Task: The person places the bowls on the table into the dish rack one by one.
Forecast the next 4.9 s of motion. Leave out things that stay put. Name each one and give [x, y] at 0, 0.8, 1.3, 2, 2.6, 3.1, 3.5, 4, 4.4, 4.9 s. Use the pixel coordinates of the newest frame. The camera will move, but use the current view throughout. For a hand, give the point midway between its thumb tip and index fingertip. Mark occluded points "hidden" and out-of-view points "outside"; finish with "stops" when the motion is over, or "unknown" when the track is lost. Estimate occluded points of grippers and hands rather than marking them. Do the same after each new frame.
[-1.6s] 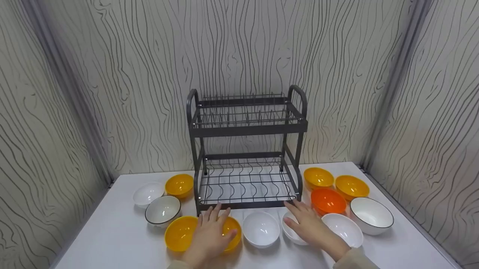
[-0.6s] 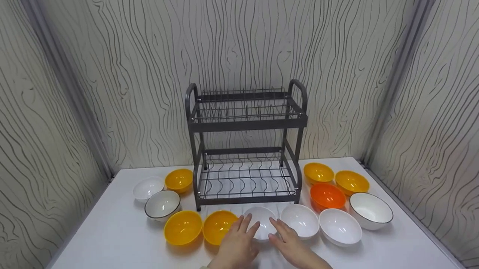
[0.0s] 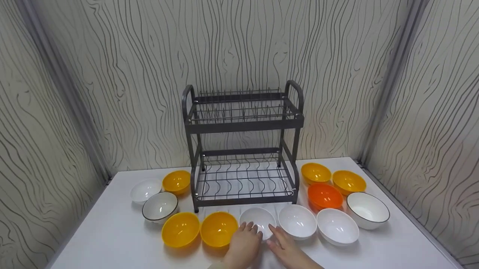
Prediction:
white plastic bowl: [257, 223] [258, 224] [259, 223] [262, 221] [261, 220] [257, 217] [249, 207] [245, 186] [241, 173] [228, 162]
left hand: [265, 245] [264, 254] [266, 253] [275, 249] [276, 248] [272, 243] [262, 234] [225, 205] stops
right hand: [274, 239] [278, 238] [288, 224] [282, 222] [282, 222] [275, 217] [267, 208] [261, 188] [255, 175] [239, 164]

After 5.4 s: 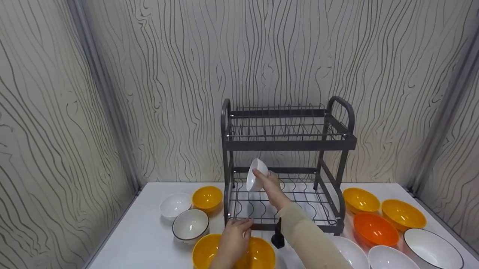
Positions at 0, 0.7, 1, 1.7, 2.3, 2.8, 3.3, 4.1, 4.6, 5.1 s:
right hand: [263, 177] [260, 179] [258, 178] [255, 177] [254, 179] [254, 179] [255, 181] [262, 181] [268, 183] [271, 190]

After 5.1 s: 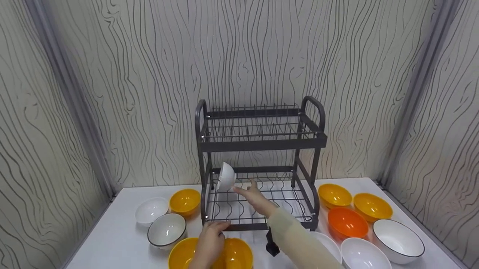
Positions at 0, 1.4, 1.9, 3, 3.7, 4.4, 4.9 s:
white plastic bowl: [324, 249] [324, 249] [324, 249] [324, 249] [318, 255] [297, 258] [286, 247]
left hand: [232, 235] [231, 236] [231, 236] [242, 236] [287, 268] outside [276, 262]
right hand: [249, 190] [266, 215] [292, 237] outside outside outside outside

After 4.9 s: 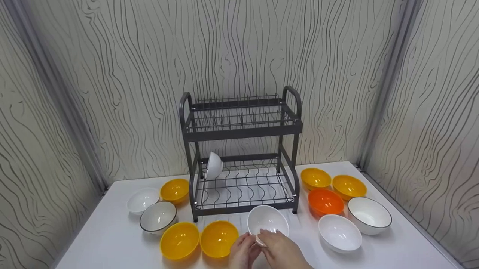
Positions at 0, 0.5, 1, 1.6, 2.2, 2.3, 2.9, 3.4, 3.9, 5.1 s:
white plastic bowl: [268, 224] [259, 216] [259, 217] [253, 205] [246, 184] [246, 182] [242, 171] [237, 167] [231, 165] [225, 162]
left hand: [259, 239] [252, 232] [250, 233] [242, 219] [227, 202] [226, 203] [225, 215] stops
right hand: [263, 249] [282, 219] [281, 215] [273, 205] [265, 189] [264, 187] [258, 176] [249, 172] [241, 171] [235, 169]

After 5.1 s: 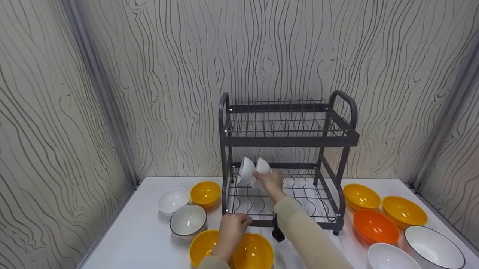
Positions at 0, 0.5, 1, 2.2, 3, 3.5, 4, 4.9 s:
right hand: [270, 177] [267, 177] [262, 178] [264, 180] [271, 181] [274, 186] [278, 194] [312, 208]

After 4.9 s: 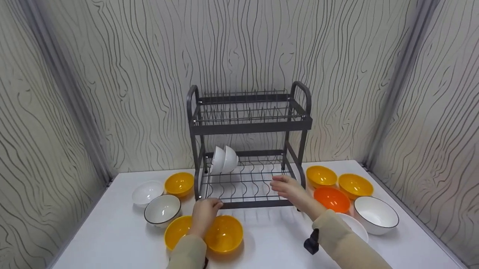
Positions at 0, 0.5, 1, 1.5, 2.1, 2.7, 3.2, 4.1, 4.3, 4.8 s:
white plastic bowl: [353, 228] [353, 228] [353, 228] [353, 228] [353, 228] [348, 232] [342, 228] [310, 202] [301, 202] [290, 203]
left hand: [229, 210] [228, 210] [229, 210] [228, 210] [228, 210] [228, 211] [228, 211] [249, 202] [268, 206] [277, 209]
right hand: [277, 187] [304, 193] [325, 206] [331, 224] [329, 241] [334, 250] [328, 243] [298, 217] [289, 216] [277, 219]

